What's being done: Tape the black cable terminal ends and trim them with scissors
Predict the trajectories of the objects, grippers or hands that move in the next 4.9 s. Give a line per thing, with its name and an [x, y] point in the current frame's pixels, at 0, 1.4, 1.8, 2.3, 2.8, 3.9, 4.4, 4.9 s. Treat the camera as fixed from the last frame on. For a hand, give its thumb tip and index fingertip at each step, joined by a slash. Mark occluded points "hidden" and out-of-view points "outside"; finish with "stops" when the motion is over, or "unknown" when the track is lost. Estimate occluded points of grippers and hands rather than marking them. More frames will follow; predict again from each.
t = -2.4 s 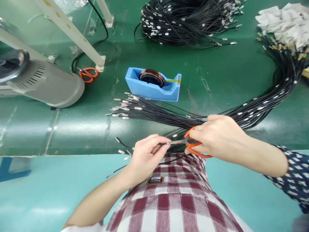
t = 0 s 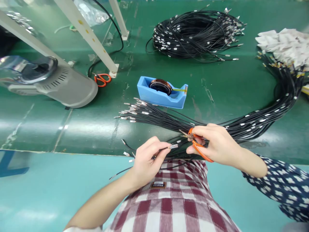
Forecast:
orange-handled scissors: [196, 142] [185, 145] [172, 157] [187, 137] [214, 157] [207, 158] [208, 160] [206, 161]
black cable with metal terminal: hidden hidden hidden [155, 132] [187, 154] [185, 160] stops
left hand: [168, 148]/[174, 147] [130, 121]/[127, 123] [127, 120]/[131, 122] [156, 132]/[155, 130] [185, 152]/[185, 156] [184, 158]/[185, 162] [184, 159]/[184, 164] [183, 161]/[185, 165]
right hand: [185, 148]/[197, 144] [173, 151]/[175, 146] [163, 165]/[165, 160] [174, 140]/[183, 140] [209, 159]/[227, 161] [205, 163]/[221, 161] [209, 158]/[220, 160] [207, 158]/[219, 161]

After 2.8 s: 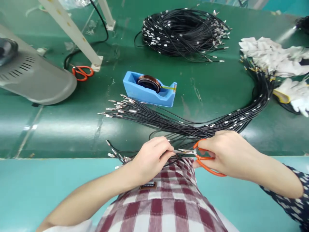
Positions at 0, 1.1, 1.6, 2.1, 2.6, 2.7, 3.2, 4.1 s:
orange-handled scissors: [200, 153] [194, 155] [194, 157] [193, 157] [195, 161] [196, 161] [193, 160] [191, 133]
black cable with metal terminal: [175, 152] [173, 158] [173, 160] [172, 159] [173, 161] [173, 161] [172, 162] hidden
left hand: [173, 150]/[173, 154] [172, 156]/[173, 160] [172, 157]/[172, 162] [171, 159]/[173, 163] [172, 160]/[173, 164] [172, 160]/[172, 165] [170, 162]/[172, 167] [131, 150]/[145, 153]
right hand: [195, 156]/[211, 157] [192, 160]/[207, 157] [196, 155]/[206, 157] [194, 154]/[205, 157] [194, 159]/[205, 160] [194, 160]/[205, 161] [189, 171]/[208, 165] [186, 129]/[184, 142]

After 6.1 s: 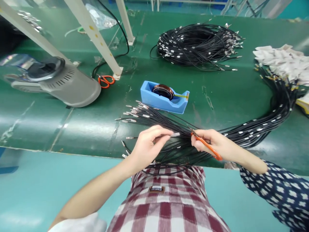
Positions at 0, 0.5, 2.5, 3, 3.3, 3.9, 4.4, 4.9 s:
orange-handled scissors: [204, 142] [203, 145] hidden [194, 143] [194, 143] [196, 146] [197, 154] [196, 158]
black cable with metal terminal: hidden hidden [120, 120] [153, 122] [158, 128] [173, 142] [177, 152] [177, 156]
left hand: [169, 136]/[175, 135] [166, 134]/[173, 131] [114, 114]/[122, 122] [153, 125]/[153, 124] [158, 131]/[159, 129] [171, 145]/[173, 144] [175, 153]/[178, 154] [175, 156]/[178, 158]

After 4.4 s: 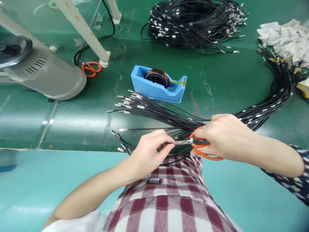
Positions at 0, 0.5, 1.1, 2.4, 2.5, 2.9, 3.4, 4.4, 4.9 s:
orange-handled scissors: [196, 143] [195, 147] [194, 147] [204, 137] [201, 135] [194, 133] [190, 132] [146, 135] [150, 138]
black cable with metal terminal: hidden hidden hidden hidden hidden [123, 112] [120, 117] [120, 130] [121, 134]
left hand: [173, 143]/[176, 145] [172, 147]/[176, 148] [171, 147]/[175, 149] [166, 173]/[169, 168] [148, 160]/[158, 164] [121, 114]/[125, 115] [120, 114]/[120, 114] [114, 124]/[115, 132] [116, 126]/[116, 134]
right hand: [196, 142]/[208, 143] [195, 146]/[209, 149] [193, 146]/[205, 145] [193, 144]/[197, 147] [193, 139]/[188, 140] [186, 135]/[185, 139] [178, 136]/[181, 138] [133, 141]/[155, 136] [135, 150]/[158, 141]

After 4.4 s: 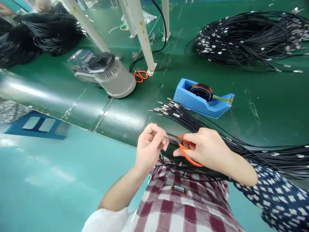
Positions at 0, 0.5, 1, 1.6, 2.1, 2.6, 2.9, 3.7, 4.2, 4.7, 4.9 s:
orange-handled scissors: [184, 146] [190, 151] [190, 150] [187, 147] [190, 149] [186, 146] [181, 145] [193, 136] [180, 136] [173, 136] [173, 137]
black cable with metal terminal: hidden hidden hidden hidden hidden hidden hidden [160, 113] [153, 127] stops
left hand: [163, 129]/[161, 137] [166, 132]/[162, 139] [167, 133]/[164, 139] [166, 133]/[163, 139] [165, 134]/[164, 140] [159, 139]/[158, 135] [159, 139]/[156, 134] [158, 115]/[160, 116] [151, 120]/[148, 128] [150, 122]/[149, 131] [151, 123]/[150, 131]
right hand: [173, 149]/[192, 149] [176, 159]/[196, 156] [178, 157]/[195, 155] [178, 152]/[195, 151] [178, 157]/[197, 154] [177, 150]/[191, 148] [173, 149]/[189, 146] [182, 135]/[198, 139] [169, 138]/[185, 138] [162, 139]/[181, 139] [163, 140]/[182, 140]

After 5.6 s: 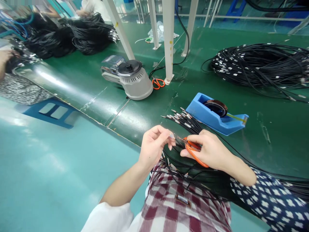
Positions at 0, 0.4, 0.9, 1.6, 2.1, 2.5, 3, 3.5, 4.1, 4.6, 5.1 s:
orange-handled scissors: [190, 148] [189, 150] [189, 150] [191, 153] [192, 151] [191, 151] [197, 151] [197, 146] [198, 149] [197, 151] [195, 151]
black cable with metal terminal: [172, 137] [173, 138] [174, 139] [177, 140] [178, 140] [179, 141] [181, 142] [181, 138] stops
left hand: [171, 130]/[168, 138] [173, 130]/[170, 138] [174, 130]/[171, 139] [175, 132]/[173, 140] [176, 132]/[173, 141] [177, 132]/[175, 141] [182, 132]/[177, 139] [180, 134]/[183, 139] [186, 140]/[183, 141] [183, 139]/[181, 140] [184, 138]/[180, 140]
right hand: [178, 150]/[193, 151] [178, 152]/[194, 154] [178, 151]/[196, 153] [179, 152]/[198, 157] [180, 152]/[199, 155] [181, 150]/[197, 155] [182, 155]/[186, 149] [183, 151]/[187, 150] [184, 150]/[194, 152] [184, 152]/[203, 156] [183, 151]/[201, 157]

